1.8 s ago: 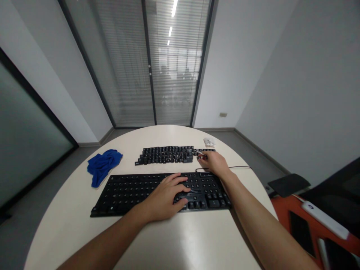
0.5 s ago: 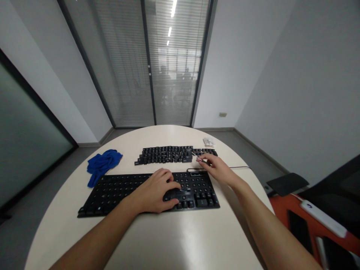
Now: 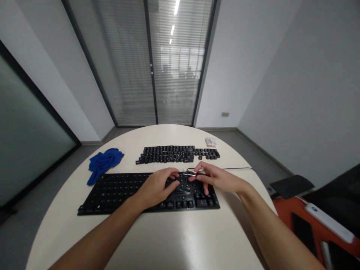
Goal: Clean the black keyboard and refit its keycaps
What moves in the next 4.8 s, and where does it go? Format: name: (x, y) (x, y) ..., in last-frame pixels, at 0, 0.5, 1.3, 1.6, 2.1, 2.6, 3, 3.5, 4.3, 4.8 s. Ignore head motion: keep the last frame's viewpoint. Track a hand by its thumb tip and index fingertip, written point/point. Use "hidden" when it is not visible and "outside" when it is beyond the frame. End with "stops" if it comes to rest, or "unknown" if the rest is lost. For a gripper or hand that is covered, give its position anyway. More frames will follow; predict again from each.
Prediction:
wire keycap puller: (198, 173) (192, 175) (203, 179) (203, 184) (205, 183) (206, 177) (200, 174) (197, 171) (194, 170) (193, 168)
black keycap: hidden hidden hidden hidden (197, 195) (196, 189) (188, 184) (183, 178) (178, 178) (177, 177)
left hand: (178, 182)/(180, 173) (179, 174)/(178, 179) (188, 203)/(191, 184) (188, 204)/(191, 185) (189, 206)/(195, 188) (189, 198)/(192, 186) (184, 188)/(187, 181) (183, 183)/(184, 176) (179, 180)/(180, 175) (179, 179)/(181, 176)
right hand: (196, 176)/(195, 174) (198, 177)/(191, 172) (194, 180)/(202, 188) (195, 190)/(203, 198) (202, 189)/(196, 193) (199, 177)/(197, 184) (192, 177)/(186, 175) (190, 174)/(188, 176) (185, 171)/(181, 172) (186, 168)/(182, 171)

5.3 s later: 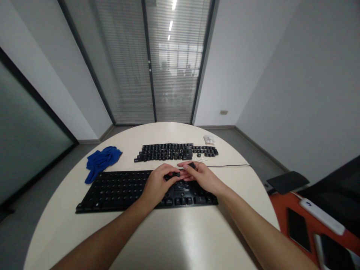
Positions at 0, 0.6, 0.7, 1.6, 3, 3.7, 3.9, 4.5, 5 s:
wire keycap puller: (192, 166) (194, 165) (195, 164) (205, 161) (218, 156) (218, 158) (214, 167) (209, 177) (206, 184)
black keycap: (176, 175) (177, 173) (176, 173) (191, 165) (208, 157) (214, 158) stops
left hand: (179, 176)/(181, 173) (177, 176)/(179, 170) (178, 176)/(179, 170) (183, 186)/(184, 174) (183, 189)/(186, 184) (187, 201)/(192, 183) (187, 200)/(190, 186) stops
right hand: (183, 165)/(177, 166) (186, 162)/(180, 166) (190, 159)/(184, 165) (194, 166)/(193, 165) (210, 158)/(212, 160) (216, 146)/(210, 154) (207, 164)/(212, 164) (200, 182)/(204, 181) (199, 194)/(200, 192)

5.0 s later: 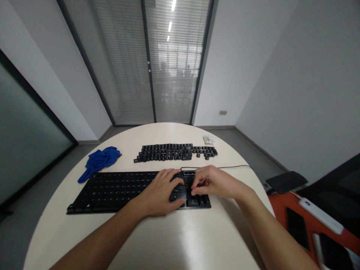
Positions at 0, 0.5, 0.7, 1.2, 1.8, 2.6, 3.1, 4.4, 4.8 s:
wire keycap puller: (199, 184) (201, 175) (199, 171) (194, 172) (192, 169) (192, 167) (191, 166) (192, 175) (225, 156)
black keycap: hidden (193, 190) (186, 183) (179, 177) (177, 177) (176, 176) hidden (178, 175) (213, 157)
left hand: (181, 201)/(185, 187) (181, 201)/(185, 186) (182, 191)/(183, 180) (178, 180)/(180, 175) (178, 180)/(180, 175) (176, 179)/(178, 175) (176, 178)/(181, 174) (179, 178)/(174, 175) (180, 185)/(176, 184)
right hand: (192, 195)/(193, 192) (194, 180)/(195, 182) (192, 174)/(189, 175) (187, 175)/(180, 172) (184, 172)/(178, 172) (184, 170)/(177, 170) (183, 167)/(177, 168) (180, 179)/(175, 175) (214, 157)/(215, 156)

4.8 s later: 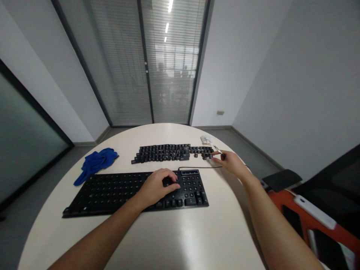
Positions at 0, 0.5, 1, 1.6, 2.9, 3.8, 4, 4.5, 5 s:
wire keycap puller: (222, 155) (220, 157) (219, 157) (219, 155) (201, 179) (202, 174) (198, 167) (192, 168) (190, 167)
black keycap: hidden hidden hidden hidden hidden (197, 193) (185, 178) (179, 177) (176, 179)
left hand: (178, 185)/(174, 184) (179, 188)/(172, 189) (179, 187)/(171, 190) (178, 189)/(175, 190) (180, 201)/(186, 186) (180, 201)/(185, 187) (180, 188)/(182, 179) (176, 179)/(178, 177) (176, 181)/(180, 176)
right hand: (212, 157)/(213, 155) (213, 161)/(212, 158) (212, 160)/(211, 157) (209, 157)/(210, 156) (191, 183)/(203, 189) (195, 183)/(197, 186) (188, 170)/(187, 174) (182, 170)/(176, 173) (179, 169)/(176, 173)

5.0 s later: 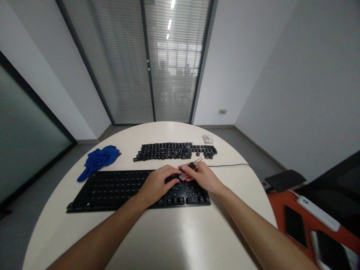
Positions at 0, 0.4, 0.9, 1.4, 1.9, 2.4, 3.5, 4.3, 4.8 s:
wire keycap puller: (192, 166) (190, 167) (191, 167) (193, 173) (193, 177) (228, 152) (225, 156) (224, 152) (205, 173)
black keycap: (178, 177) (178, 179) (178, 179) (178, 174) (178, 176) (217, 149) (216, 157) stops
left hand: (177, 180)/(182, 175) (178, 180)/(183, 177) (179, 182)/(181, 178) (179, 179)/(177, 174) (179, 180)/(175, 175) (180, 182)/(177, 173) (179, 182)/(177, 175) (183, 195)/(185, 182) (182, 193)/(185, 185)
right hand: (181, 168)/(178, 171) (179, 170)/(176, 172) (180, 168)/(178, 171) (183, 175)/(177, 170) (182, 180)/(175, 174) (218, 150)/(216, 147) (218, 159)/(218, 157) (214, 150)/(217, 158) (194, 178)/(196, 184)

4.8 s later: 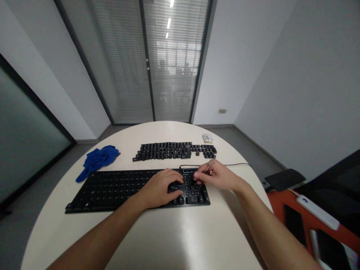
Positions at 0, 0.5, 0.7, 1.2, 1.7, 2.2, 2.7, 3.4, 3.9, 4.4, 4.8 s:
wire keycap puller: (204, 172) (208, 179) (209, 180) (207, 186) (208, 181) (208, 177) (200, 169) (194, 171) (193, 169) stops
black keycap: hidden (200, 196) (200, 196) (201, 196) (201, 196) (200, 196) (185, 175) (178, 176) (175, 175) (177, 176) (178, 179)
left hand: (181, 192)/(184, 184) (180, 191)/(184, 185) (181, 191)/(183, 185) (181, 191)/(183, 185) (182, 194)/(187, 185) (182, 195)/(187, 185) (181, 184)/(182, 174) (179, 180)/(178, 174) (177, 177)/(178, 174) (178, 178)/(182, 174) (179, 181)/(182, 177)
right hand: (193, 178)/(195, 183) (198, 189)/(199, 191) (199, 188)/(202, 192) (196, 198)/(197, 201) (200, 191)/(199, 194) (201, 186)/(201, 188) (192, 171)/(188, 172) (185, 173)/(178, 170) (184, 170)/(176, 169) (183, 169)/(177, 168) (181, 171)/(176, 169)

